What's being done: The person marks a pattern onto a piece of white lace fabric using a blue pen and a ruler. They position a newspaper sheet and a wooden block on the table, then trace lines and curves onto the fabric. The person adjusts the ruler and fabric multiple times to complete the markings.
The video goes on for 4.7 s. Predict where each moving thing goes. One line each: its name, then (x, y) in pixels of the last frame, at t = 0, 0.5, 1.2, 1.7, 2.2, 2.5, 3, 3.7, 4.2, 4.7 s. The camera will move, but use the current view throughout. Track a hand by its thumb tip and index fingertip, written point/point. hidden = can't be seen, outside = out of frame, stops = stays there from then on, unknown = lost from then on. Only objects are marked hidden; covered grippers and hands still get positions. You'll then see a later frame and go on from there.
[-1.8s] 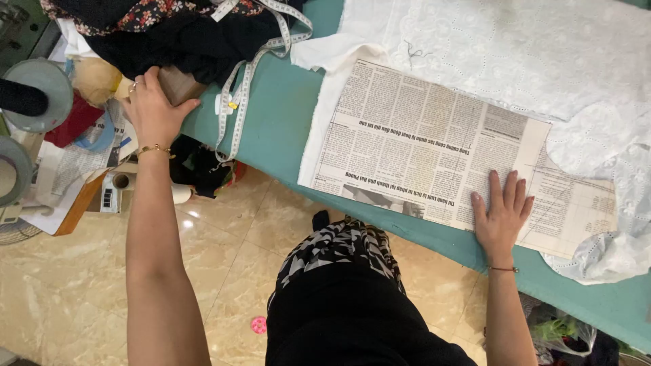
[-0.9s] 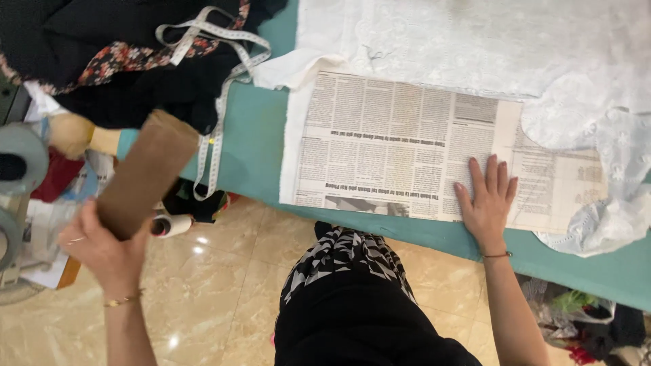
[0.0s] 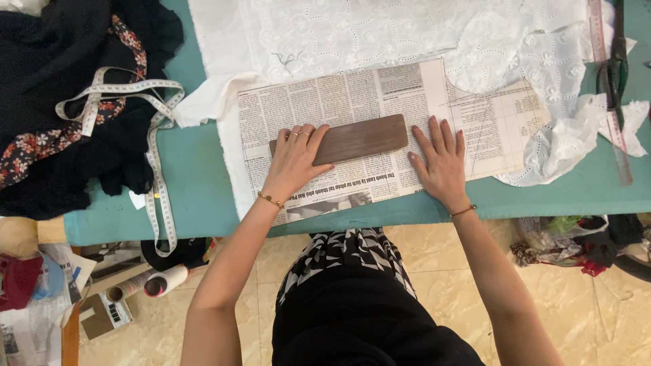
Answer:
left hand: (334, 168)/(325, 126) (332, 222)/(318, 188) (316, 223)/(304, 197) (430, 185)/(433, 173) (436, 181)/(439, 174) (440, 183)/(443, 176) (438, 185)/(439, 181) (443, 192)/(445, 190) (443, 183)/(448, 164) (436, 182)/(429, 141)
right hand: (410, 155)/(415, 127) (416, 149)/(420, 122) (458, 155)/(459, 132) (446, 170)/(448, 142) (455, 180)/(450, 159) (472, 179)/(469, 160) (534, 130)/(538, 116) (452, 164)/(449, 151) (499, 179)/(500, 165) (610, 123)/(618, 106)

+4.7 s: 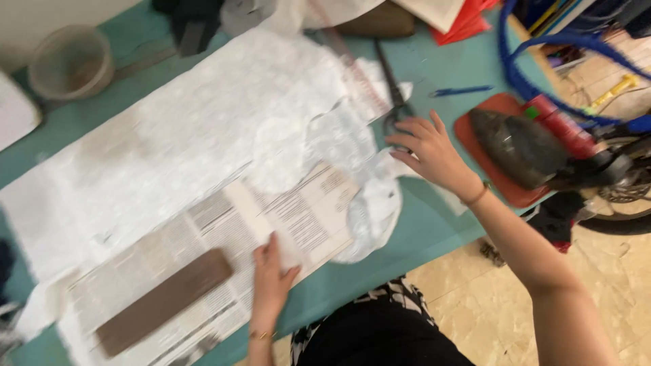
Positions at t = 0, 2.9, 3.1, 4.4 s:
thin blue pen: hidden outside (405, 52) (340, 277)
left hand: (297, 268)/(271, 235) (291, 245)/(290, 206) (315, 265)/(302, 210) (323, 246)/(310, 215)
right hand: (394, 156)/(389, 141) outside (411, 20)/(378, 47) (331, 282)/(324, 270)

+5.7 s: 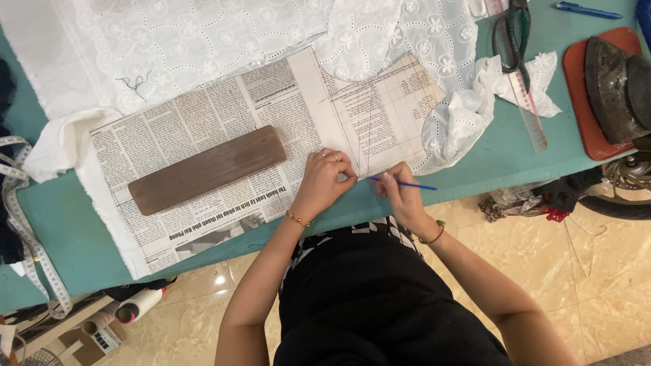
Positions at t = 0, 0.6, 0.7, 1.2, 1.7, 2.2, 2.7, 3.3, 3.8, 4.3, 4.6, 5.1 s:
thin blue pen: (403, 184) (388, 189) (387, 189) (387, 188) (390, 187) (389, 186) (393, 184) (424, 145) (427, 112) (351, 172) (328, 182) (335, 170)
newspaper pattern sheet: (254, 156) (254, 156) (254, 156) (254, 156) (254, 156) (254, 156) (254, 156) (254, 156) (254, 156) (251, 171) stops
left hand: (354, 180)/(349, 180) (357, 181)/(350, 181) (356, 181)/(350, 181) (357, 181)/(350, 181) (357, 181)/(350, 182) (358, 180)/(352, 181) (359, 181)/(353, 181) (362, 160)/(359, 133) (355, 144)/(352, 132) (345, 149)/(330, 117) (323, 135)/(325, 115) (326, 135)/(324, 112)
right hand: (385, 177)/(387, 180) (373, 180)/(377, 184) (373, 180)/(377, 184) (373, 179)/(378, 184) (375, 177)/(378, 183) (375, 177)/(379, 182) (378, 175)/(381, 181) (409, 131)/(404, 142) (407, 98)/(426, 96) (335, 171)/(345, 168) (317, 188)/(321, 177) (328, 171)/(326, 161)

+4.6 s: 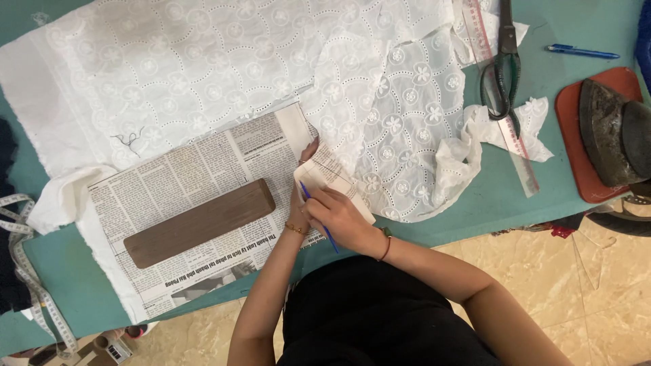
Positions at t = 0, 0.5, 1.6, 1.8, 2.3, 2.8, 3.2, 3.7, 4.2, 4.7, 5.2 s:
thin blue pen: (319, 217) (327, 206) (376, 125) (375, 124) (378, 123) (384, 120) (376, 106) (330, 102) (324, 102) (320, 97) (330, 120)
left hand: (317, 164)/(320, 142) (320, 164)/(318, 140) (354, 172)/(352, 147) (354, 172)/(352, 147) (354, 171)/(353, 146) (354, 171)/(351, 148) (351, 168)/(324, 135) (338, 160)/(311, 127) (341, 163)/(308, 126) (340, 163)/(310, 128) (341, 163)/(312, 133)
right hand: (309, 221)/(312, 213) (319, 206)/(317, 198) (357, 124)/(365, 128) (356, 124)/(364, 128) (358, 123)/(365, 127) (364, 119)/(370, 123) (360, 106)/(363, 108) (318, 104)/(323, 105) (310, 103)/(318, 105) (308, 100)/(314, 101) (318, 122)/(324, 121)

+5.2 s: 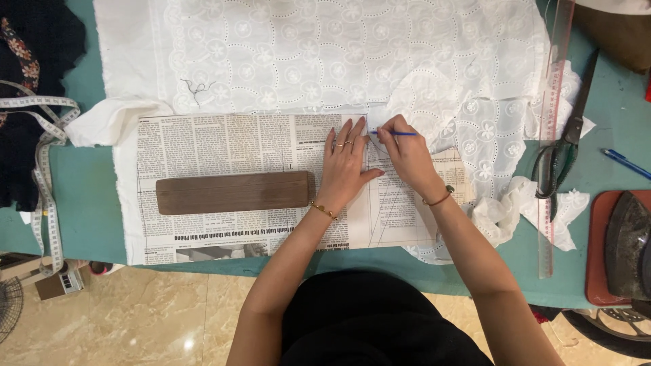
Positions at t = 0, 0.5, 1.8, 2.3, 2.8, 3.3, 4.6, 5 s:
thin blue pen: (394, 133) (398, 134) (413, 135) (412, 139) (416, 140) (420, 143) (402, 109) (403, 100)
left hand: (384, 176)/(367, 137) (384, 176)/(369, 143) (382, 172)/(383, 156) (383, 172)/(386, 156) (385, 174)/(387, 157) (387, 175)/(389, 158) (391, 173)/(380, 145) (393, 172)/(380, 145)
right hand: (382, 130)/(387, 131) (387, 131)/(390, 133) (399, 135)/(403, 139) (400, 138)/(404, 141) (403, 139)/(408, 142) (410, 142)/(413, 145) (389, 110)/(393, 116) (391, 102)/(393, 107)

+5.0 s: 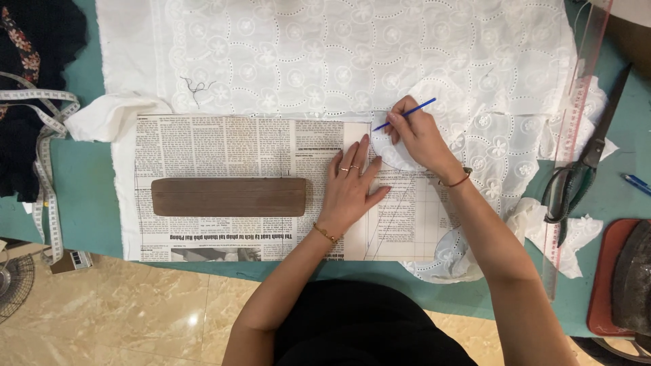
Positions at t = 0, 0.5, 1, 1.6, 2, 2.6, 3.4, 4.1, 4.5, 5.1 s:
thin blue pen: (404, 114) (404, 111) (418, 138) (424, 148) (427, 146) (387, 113) (344, 112) (363, 108) stops
left hand: (388, 187)/(377, 158) (391, 192)/(377, 160) (391, 187)/(379, 158) (388, 189)/(385, 169) (388, 189)/(386, 167) (392, 191)/(367, 135) (393, 189)/(365, 138) (392, 186)/(371, 137) (393, 184)/(371, 134) (379, 171)/(363, 132)
right hand: (391, 115)/(393, 121) (393, 108)/(394, 114) (406, 137)/(406, 142) (411, 146)/(410, 151) (415, 142)/(413, 148) (373, 111)/(378, 114) (339, 112)/(347, 113) (349, 112)/(354, 111) (352, 111)/(359, 110) (347, 110)/(347, 111)

